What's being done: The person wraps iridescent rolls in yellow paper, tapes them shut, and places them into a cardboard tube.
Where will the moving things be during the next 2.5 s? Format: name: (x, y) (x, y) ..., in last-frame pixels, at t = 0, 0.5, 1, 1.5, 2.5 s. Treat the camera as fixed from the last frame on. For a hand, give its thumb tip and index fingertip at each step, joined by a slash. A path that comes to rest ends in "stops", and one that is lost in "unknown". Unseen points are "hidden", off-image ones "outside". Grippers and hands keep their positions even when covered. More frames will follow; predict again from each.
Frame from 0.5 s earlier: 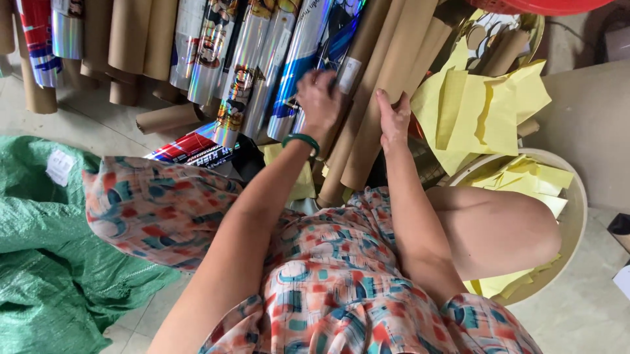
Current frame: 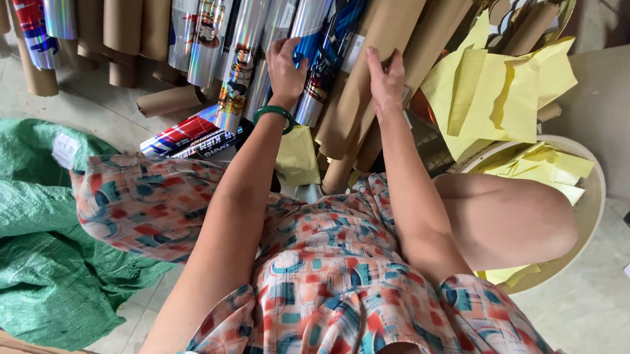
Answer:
brown cardboard tube: (365, 77) (352, 63) (358, 65) (354, 70) (352, 70)
dark blue iridescent roll with white label: (330, 57) (332, 42) (340, 47) (330, 61) (325, 62)
left hand: (305, 61)/(299, 39) (322, 67)/(315, 44) (330, 75)/(318, 51) (312, 83)/(305, 61) (311, 77)/(305, 56)
right hand: (370, 50)/(383, 43) (360, 46)/(384, 27) (353, 61)/(385, 35) (352, 66)/(371, 40) (354, 63)/(367, 34)

